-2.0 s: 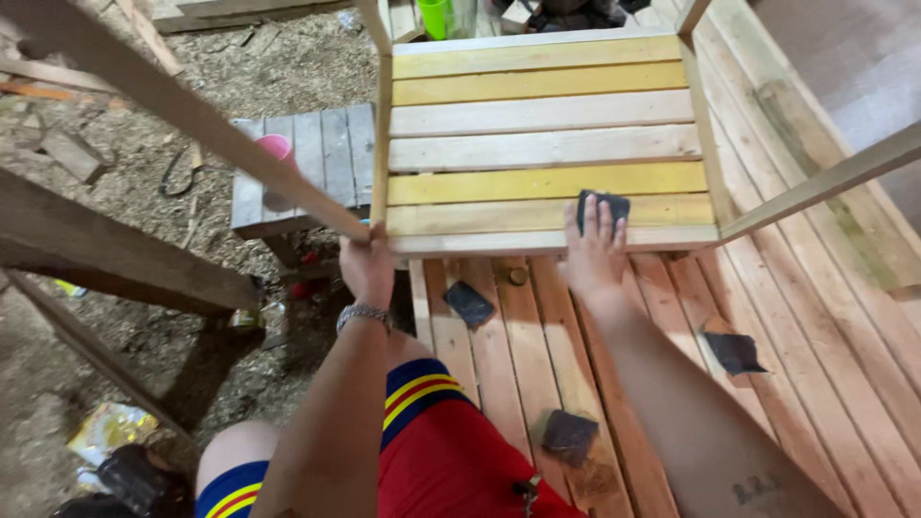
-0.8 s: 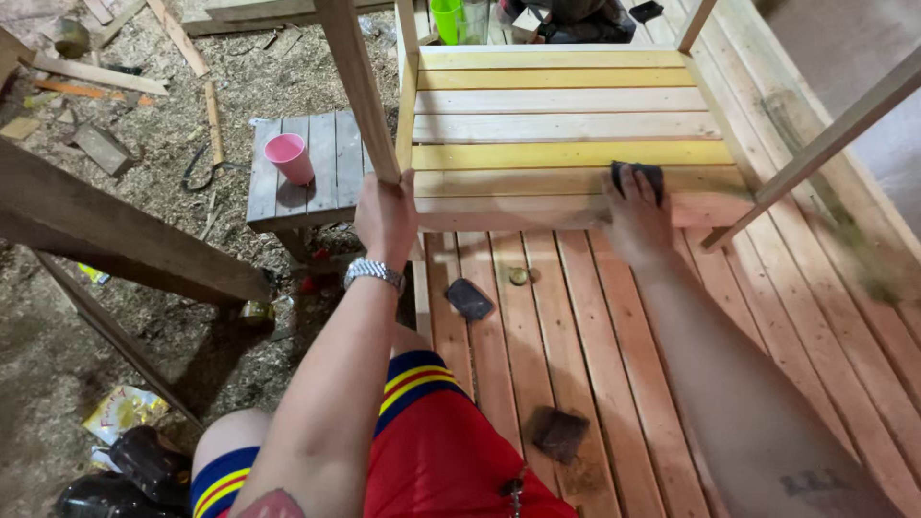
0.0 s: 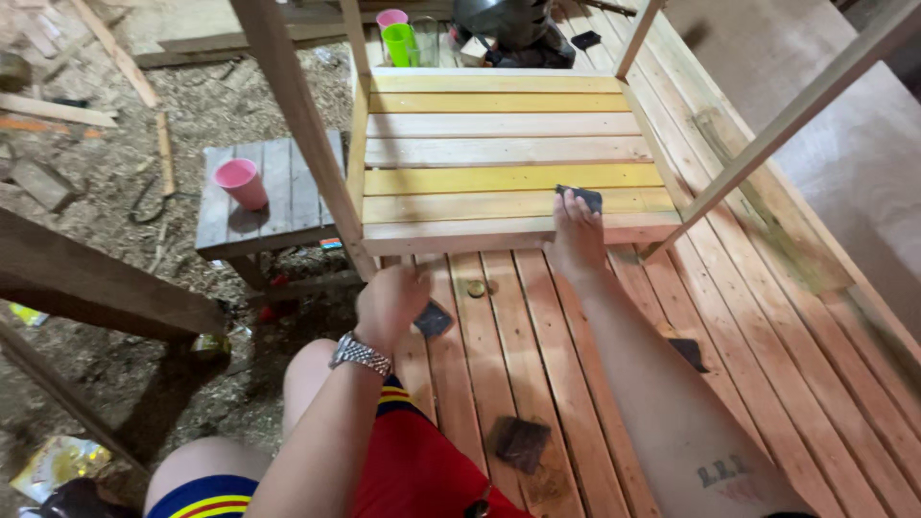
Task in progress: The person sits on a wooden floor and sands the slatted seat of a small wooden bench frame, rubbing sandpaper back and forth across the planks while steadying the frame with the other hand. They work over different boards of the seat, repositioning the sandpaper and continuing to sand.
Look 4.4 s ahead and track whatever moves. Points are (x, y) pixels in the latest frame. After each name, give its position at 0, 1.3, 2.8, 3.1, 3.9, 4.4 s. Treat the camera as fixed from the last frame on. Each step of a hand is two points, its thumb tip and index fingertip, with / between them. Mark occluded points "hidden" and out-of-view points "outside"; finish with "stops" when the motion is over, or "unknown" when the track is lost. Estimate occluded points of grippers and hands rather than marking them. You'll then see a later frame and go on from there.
dark folded sandpaper: (580, 201) (576, 220) (665, 217) (579, 233) (595, 250) (606, 256)
left hand: (425, 274)/(415, 278) (454, 252)/(471, 218) (460, 257)/(473, 212) (457, 257)/(472, 213) stops
right hand: (540, 241)/(558, 192) (558, 229)/(569, 213) (630, 221)/(656, 199) (542, 263)/(570, 230) (558, 247)/(605, 237) (574, 241)/(617, 242)

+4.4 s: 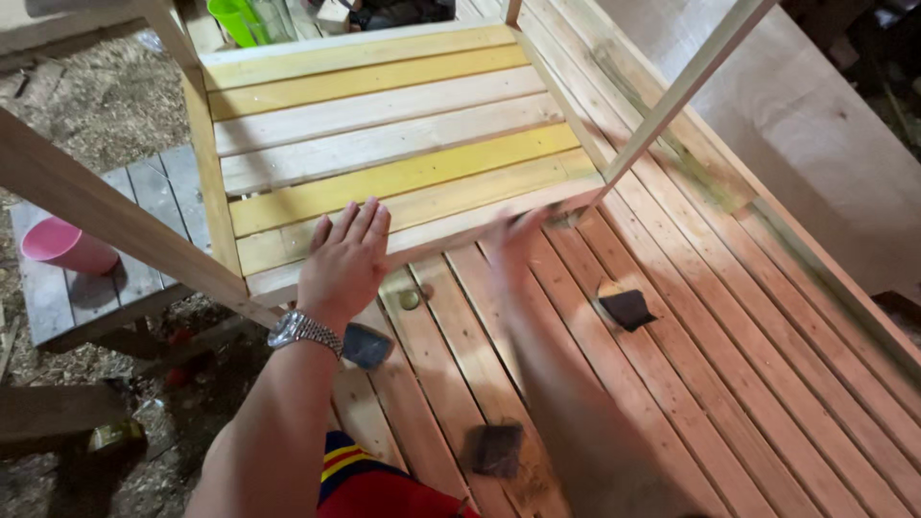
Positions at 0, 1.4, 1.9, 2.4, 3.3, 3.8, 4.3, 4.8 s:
dark folded sandpaper: (535, 216) (476, 202) (502, 191) (550, 188) (585, 179) (578, 193) (580, 194) (572, 195)
right hand: (501, 208)/(542, 198) (475, 235)/(467, 196) (503, 225)/(497, 188) (542, 201)/(547, 185) (576, 158)/(619, 191) (584, 149)/(573, 159) (596, 156)/(579, 151) (594, 152)/(571, 176)

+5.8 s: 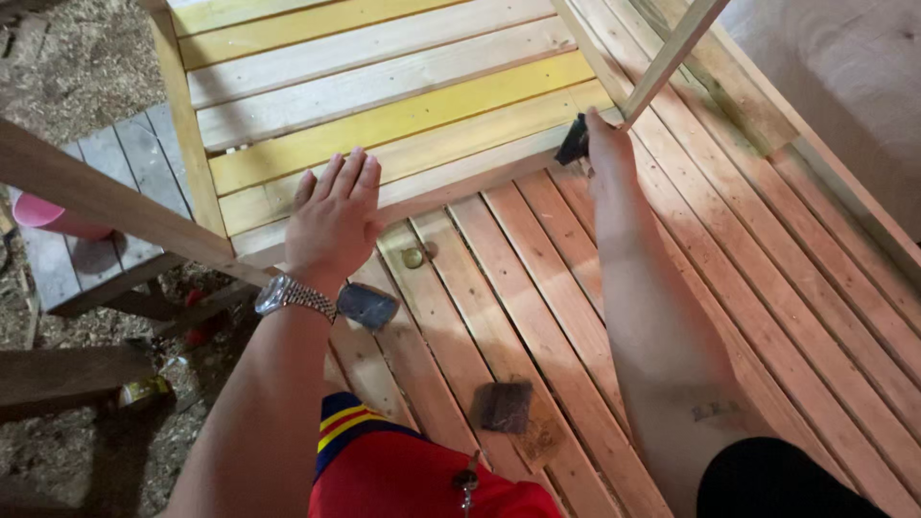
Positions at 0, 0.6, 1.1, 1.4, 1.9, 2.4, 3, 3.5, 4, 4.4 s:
dark folded sandpaper: (574, 140) (568, 154) (511, 158) (591, 117) (578, 106) (487, 123) (471, 130) (517, 118) (584, 103) (476, 138)
left hand: (375, 220)/(371, 160) (379, 224)/(374, 160) (378, 224)/(373, 163) (383, 221)/(380, 162) (384, 231)/(372, 169) (380, 222)/(363, 159) (381, 231)/(363, 160) (362, 190)/(364, 183) (370, 215)/(344, 160) (357, 227)/(337, 168)
right hand: (588, 100)/(581, 116) (569, 116)/(582, 118) (478, 183)/(513, 144) (558, 121)/(586, 93) (561, 119)/(571, 96) (477, 153)/(493, 116) (441, 151)/(453, 108) (502, 136)/(508, 112) (558, 109)/(583, 71) (466, 169)/(471, 130)

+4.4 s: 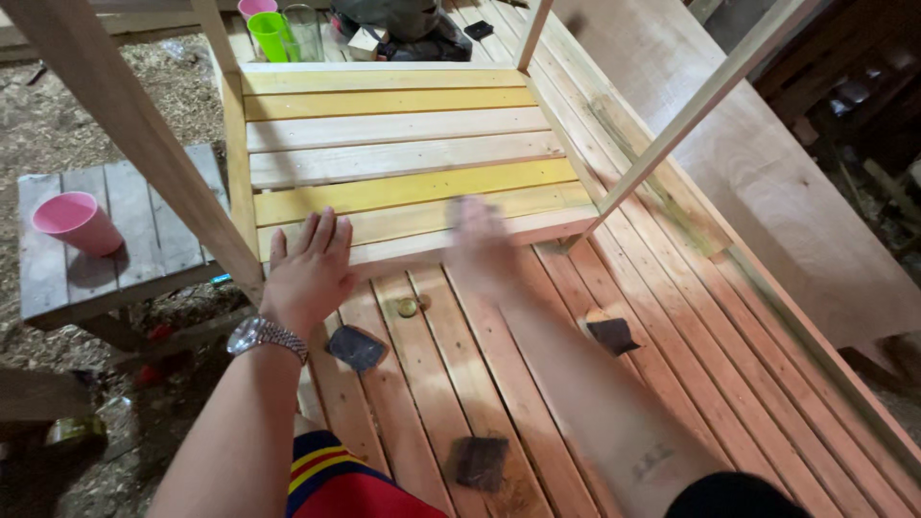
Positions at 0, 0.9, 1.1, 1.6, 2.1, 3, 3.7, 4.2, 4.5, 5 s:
dark folded sandpaper: (469, 213) (562, 203) (566, 197) (566, 196) (555, 193) (536, 200) (492, 221) (531, 201) (472, 216) (416, 231)
right hand: (458, 239)/(465, 206) (546, 215)/(566, 194) (549, 204)/(571, 178) (543, 200)/(567, 175) (530, 204)/(555, 179) (510, 214)/(533, 185) (460, 238)/(487, 205) (501, 211)/(522, 199) (464, 232)/(484, 197) (416, 264)/(449, 208)

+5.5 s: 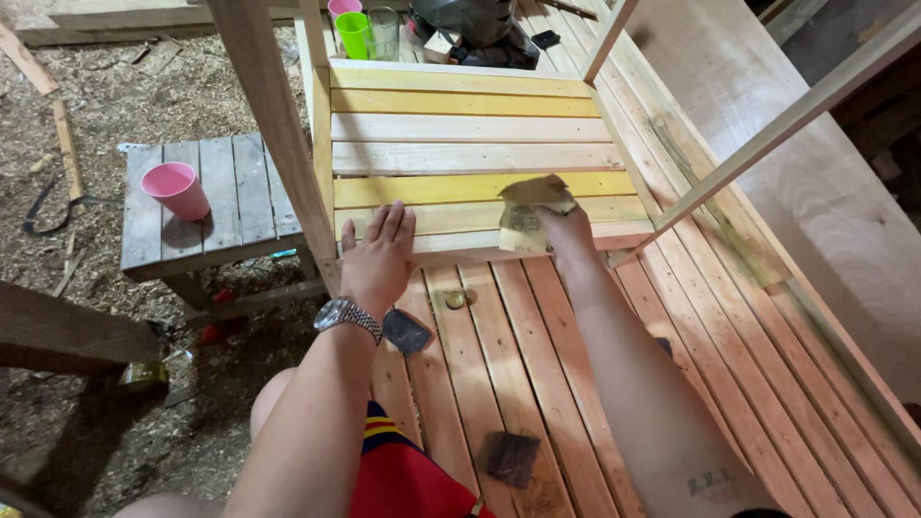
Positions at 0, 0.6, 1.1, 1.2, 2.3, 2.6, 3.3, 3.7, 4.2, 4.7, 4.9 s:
dark folded sandpaper: (534, 210) (540, 217) (526, 234) (526, 237) (561, 213) (548, 218) (559, 218) (557, 219) (550, 222) (541, 227) (539, 226)
left hand: (406, 260)/(408, 212) (405, 261)/(409, 213) (408, 259)/(411, 209) (406, 260)/(410, 210) (408, 261)/(410, 210) (409, 261)/(411, 211) (408, 257)/(412, 208) (405, 255)/(427, 216) stops
right hand: (538, 205)/(543, 193) (540, 220)/(561, 205) (527, 294)/(545, 224) (538, 282)/(543, 233) (576, 205)/(570, 201) (567, 232)/(554, 216) (566, 217)/(565, 207) (547, 226)/(540, 218) (551, 241)/(538, 215) (557, 239)/(541, 220) (553, 263)/(528, 226)

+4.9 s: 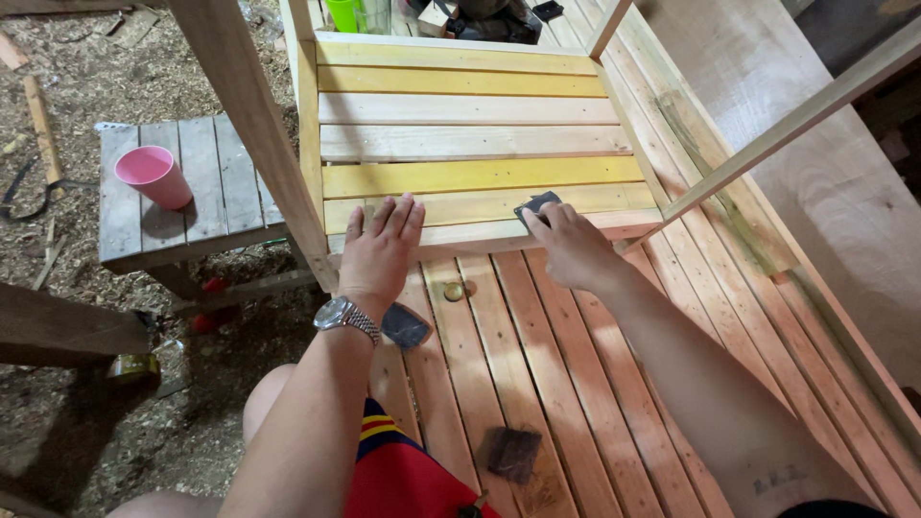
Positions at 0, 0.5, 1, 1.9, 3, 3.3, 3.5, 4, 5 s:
dark folded sandpaper: (540, 211) (520, 209) (536, 198) (572, 191) (462, 223) (459, 222) (460, 225) (458, 232) (519, 215)
left hand: (401, 243)/(417, 204) (398, 242)/(417, 202) (403, 242)/(418, 202) (400, 243)/(419, 202) (451, 215)/(444, 225) (439, 213)/(447, 218) (440, 203)/(447, 205) (448, 208)/(445, 222) (423, 240)/(447, 203)
right hand: (554, 250)/(529, 212) (524, 210)/(518, 204) (530, 216)/(565, 197) (568, 181)/(584, 174) (460, 213)/(461, 191) (469, 205)/(458, 180) (459, 221)/(456, 178) (462, 211)/(469, 211) (516, 237)/(515, 218)

